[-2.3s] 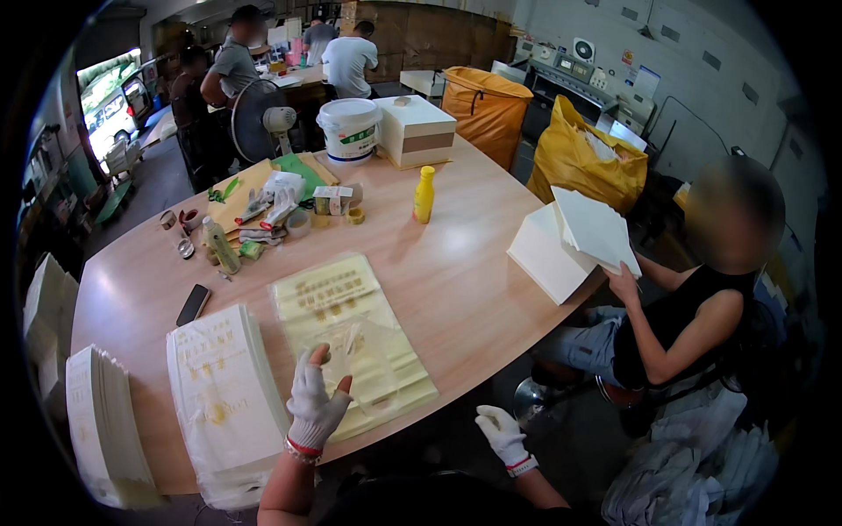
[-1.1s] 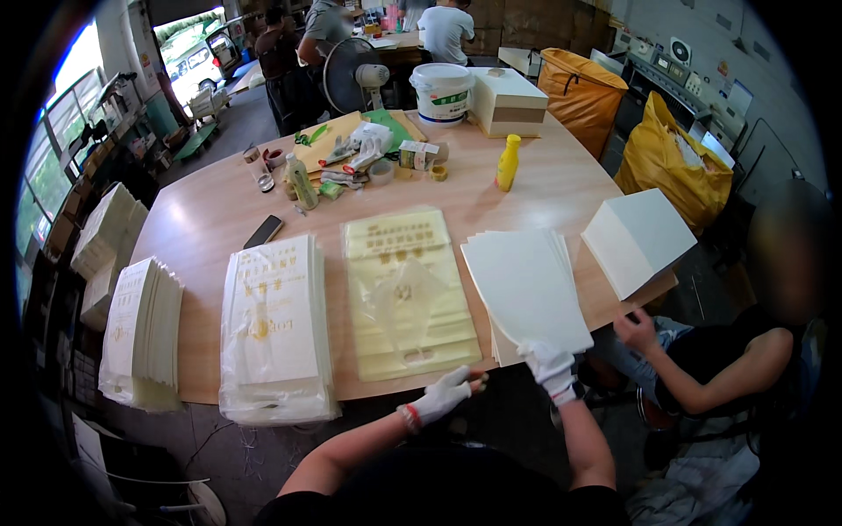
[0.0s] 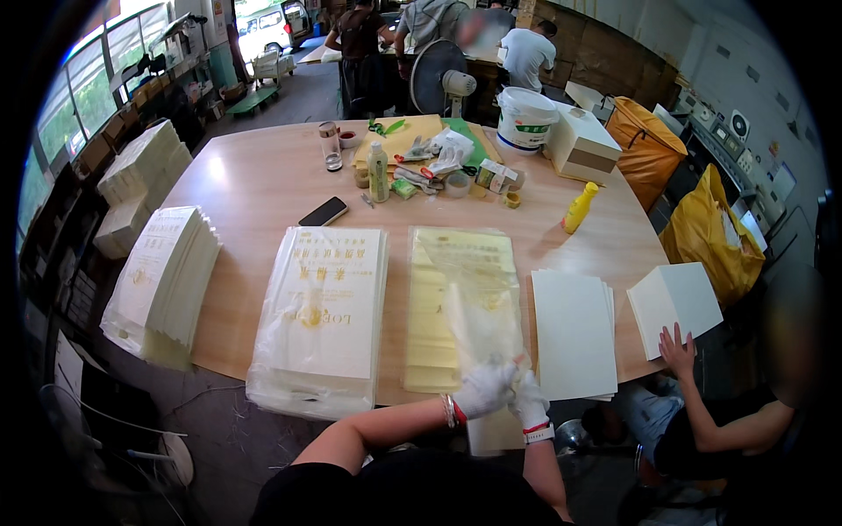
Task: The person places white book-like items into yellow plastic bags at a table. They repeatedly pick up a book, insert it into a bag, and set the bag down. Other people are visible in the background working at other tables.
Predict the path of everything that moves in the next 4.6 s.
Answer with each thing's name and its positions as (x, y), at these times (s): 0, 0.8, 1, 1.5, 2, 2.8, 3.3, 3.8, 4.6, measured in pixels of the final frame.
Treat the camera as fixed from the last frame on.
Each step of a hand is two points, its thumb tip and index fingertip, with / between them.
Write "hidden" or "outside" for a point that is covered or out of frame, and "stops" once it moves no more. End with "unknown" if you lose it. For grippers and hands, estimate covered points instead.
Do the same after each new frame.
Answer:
translucent yellow printed plastic bag: (476, 302) (473, 372) (464, 357) (378, 309) (326, 308) stops
white paper booklet: (487, 355) (478, 378) (469, 349) (380, 294) (330, 294) stops
translucent yellow printed plastic bag: (429, 316) (429, 316) (429, 316) (429, 316) (429, 316) (471, 305) (482, 301) (482, 310) (482, 310)
white paper booklet: (574, 333) (574, 333) (574, 333) (574, 333) (574, 333) (574, 333) (574, 333) (580, 335) (570, 386)
left hand: (506, 386)/(514, 357) (411, 447)/(412, 439) (401, 437)/(403, 433) (312, 396)/(316, 398) (370, 427)/(371, 421) (465, 343)/(461, 346) (481, 299)/(485, 281) (499, 400)/(515, 391) (488, 381)/(495, 352)
right hand: (505, 387)/(516, 379) (506, 450)/(525, 419) (508, 442)/(520, 416) (428, 385)/(421, 374) (425, 422)/(418, 420) (471, 360)/(466, 364) (457, 358)/(458, 345) (545, 390)/(566, 365) (541, 424)/(553, 412)

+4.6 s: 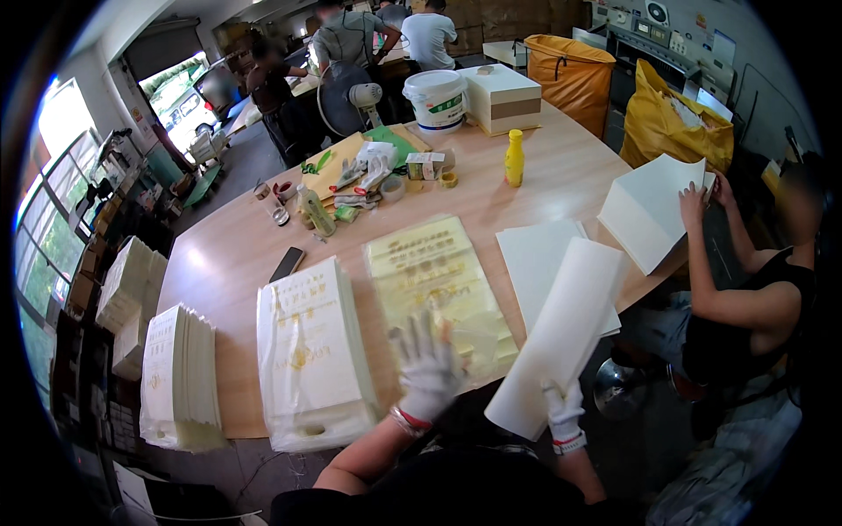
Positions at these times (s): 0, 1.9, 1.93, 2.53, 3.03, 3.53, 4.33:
translucent yellow printed plastic bag: (438, 297) (453, 364) (446, 359) (331, 336) (309, 350) stops
white paper booklet: (558, 337) (454, 363) (447, 356) (331, 322) (308, 336) stops
translucent yellow printed plastic bag: hidden (384, 278) (384, 278) (384, 278) (384, 278) (430, 284) (434, 265)
left hand: (467, 361)/(459, 332) (426, 444)/(426, 439) (421, 438)/(421, 434) (288, 423)/(300, 429) (415, 428)/(414, 424) (458, 351)/(455, 354) (441, 316)/(429, 287)
right hand: (546, 384)/(555, 367) (516, 424)/(524, 423) (515, 417)/(523, 417) (406, 394)/(401, 389) (458, 409)/(455, 411) (475, 369)/(469, 372) (502, 361)/(511, 338)

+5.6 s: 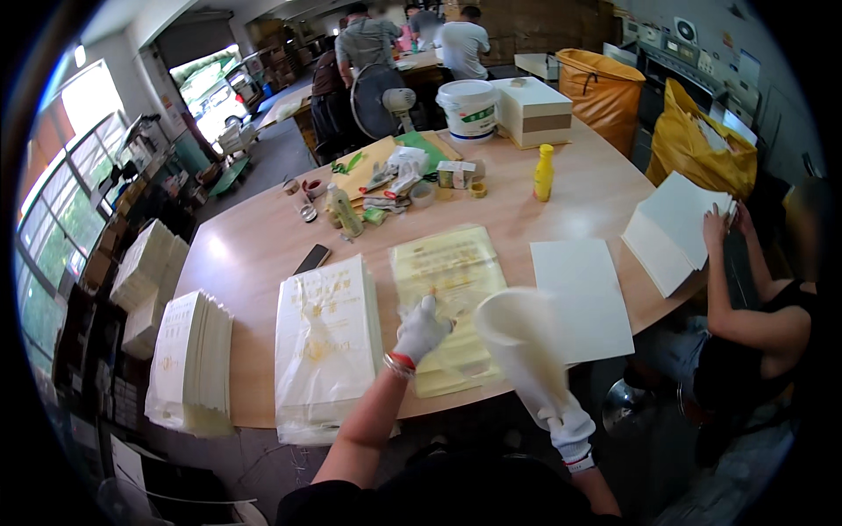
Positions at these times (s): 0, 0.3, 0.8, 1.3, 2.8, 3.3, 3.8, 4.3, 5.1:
translucent yellow printed plastic bag: (450, 302) (460, 297) (460, 309) (466, 346) (326, 348) stops
white paper booklet: (529, 352) (492, 342) (476, 370) (466, 335) (325, 334) stops
translucent yellow printed plastic bag: hidden (439, 260) (439, 260) (439, 260) (460, 306) (456, 301) (455, 300) (455, 307) (455, 307)
white paper booklet: hidden hidden hidden hidden hidden (688, 213) (688, 213) (688, 213) (546, 367)
left hand: (458, 323)/(441, 299) (516, 372)/(522, 344) (423, 373)/(421, 364) (430, 433)/(426, 429) (473, 365)/(469, 366) (430, 295)/(433, 292) (453, 318)/(446, 292) (463, 381)/(465, 378) (511, 401)/(504, 377)
right hand: (546, 410)/(547, 400) (525, 379)/(533, 364) (529, 364)/(527, 339) (539, 426)/(537, 403) (507, 399)/(502, 400) (469, 348)/(482, 328) (486, 383)/(487, 374) (550, 373)/(569, 338) (583, 386)/(565, 388)

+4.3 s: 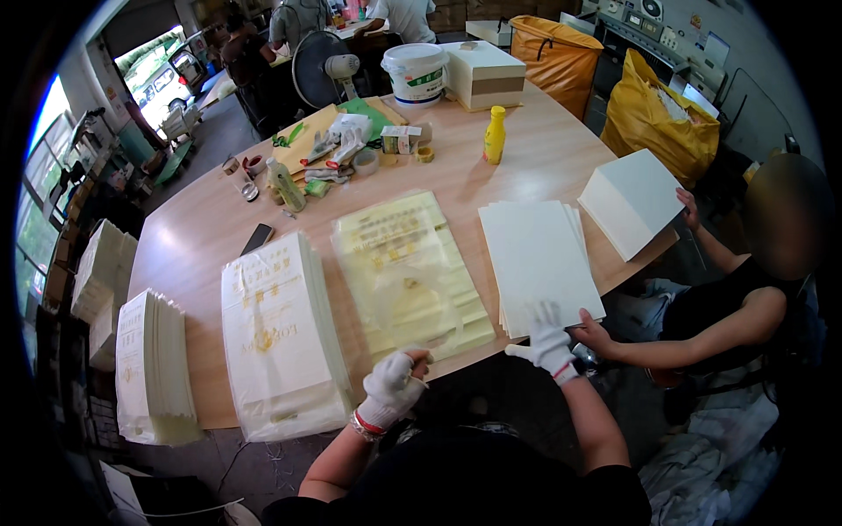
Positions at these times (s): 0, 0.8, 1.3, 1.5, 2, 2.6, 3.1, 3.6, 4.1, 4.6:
translucent yellow printed plastic bag: (409, 279) (409, 279) (404, 275) (411, 274) (412, 277) (420, 335) (314, 327) (277, 337) stops
white paper booklet: (539, 266) (508, 337) (468, 328) (447, 309) (432, 334) (416, 322) (310, 308) (274, 322) stops
translucent yellow printed plastic bag: hidden hidden hidden (379, 232) (379, 232) (379, 232) (379, 232) (379, 232) (409, 279) (402, 270)
left hand: (422, 362)/(422, 359) (474, 377)/(464, 351) (404, 284)/(384, 263) (487, 338)/(488, 305) (379, 338)/(374, 333) (386, 426)/(387, 418) (274, 432)/(285, 434) (362, 434)/(362, 426) (432, 336)/(428, 339) (395, 278)/(400, 292)
right hand: (512, 344)/(529, 306) (548, 354)/(528, 357) (502, 372)/(501, 356) (480, 347)/(481, 328) (481, 313)/(480, 292) (495, 404)/(493, 383) (390, 373)/(382, 366) (411, 415)/(407, 413) (461, 363)/(454, 364) (432, 313)/(443, 304)

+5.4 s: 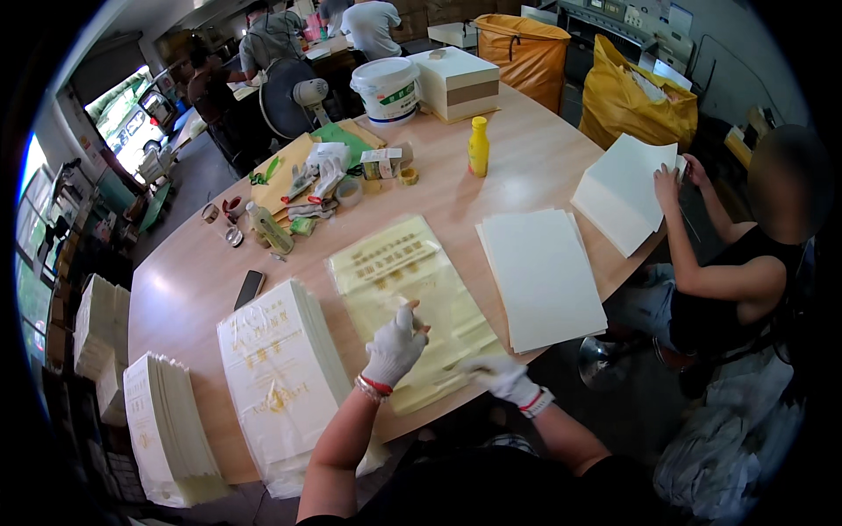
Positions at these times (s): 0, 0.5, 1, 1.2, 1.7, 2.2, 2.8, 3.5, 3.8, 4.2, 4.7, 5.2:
translucent yellow printed plastic bag: (410, 309) (416, 315) (416, 315) (416, 315) (411, 303) (420, 332) (428, 364) (286, 383) stops
white paper booklet: (542, 279) (545, 280) (523, 348) (528, 342) (448, 353) (437, 371) (421, 352) (280, 368) stops
translucent yellow printed plastic bag: hidden hidden hidden hidden (362, 280) (362, 280) (362, 280) (362, 280) (362, 280) (412, 312) stops
left hand: (421, 332)/(410, 306) (503, 379)/(507, 368) (507, 417)/(496, 379) (480, 389)/(468, 350) (474, 362)/(469, 335) (399, 391)/(397, 386) (407, 447)/(406, 443) (279, 474)/(274, 471) (421, 454)/(419, 446) (447, 367)/(442, 366) (384, 310)/(390, 310) (417, 339)/(397, 316)
right hand: (468, 375)/(466, 363) (533, 335)/(535, 329) (536, 376)/(522, 365) (522, 381)/(527, 366) (487, 343)/(499, 319) (492, 358)/(490, 324) (520, 415)/(516, 392) (365, 442)/(366, 436) (446, 423)/(441, 419) (496, 398)/(491, 395) (459, 354)/(464, 342) (501, 346)/(511, 321)

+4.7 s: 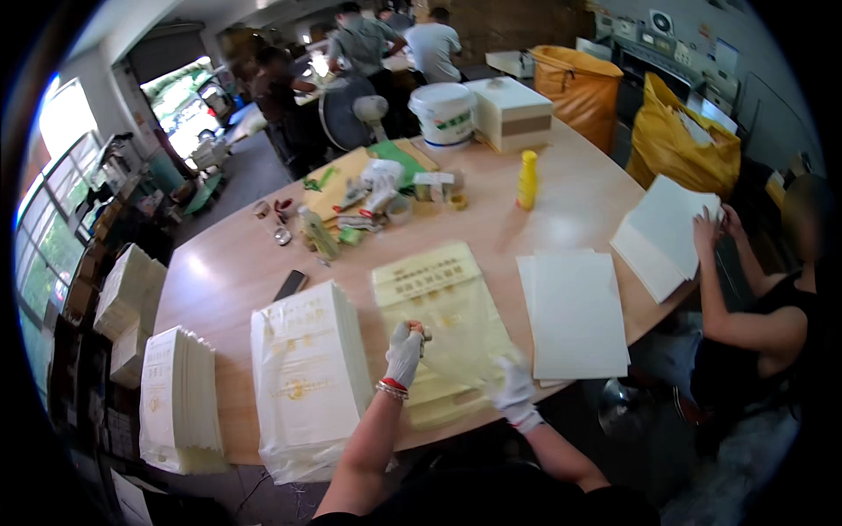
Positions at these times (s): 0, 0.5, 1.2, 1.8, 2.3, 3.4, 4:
translucent yellow printed plastic bag: (445, 329) (445, 333) (444, 335) (444, 331) (450, 318) (452, 385) (301, 389)
white paper booklet: (579, 316) (579, 316) (549, 385) (500, 393) (471, 379) (449, 369) (298, 376)
left hand: (418, 326)/(423, 327) (445, 358)/(430, 333) (513, 417)/(519, 402) (457, 362)/(439, 344) (460, 379)/(460, 360) (412, 465)/(413, 465) (266, 456)/(269, 456)
right hand: (482, 378)/(489, 367) (524, 376)/(537, 353) (577, 401)/(575, 392) (534, 433)/(534, 422) (516, 349)/(521, 323) (534, 460)/(533, 438) (365, 449)/(371, 454)

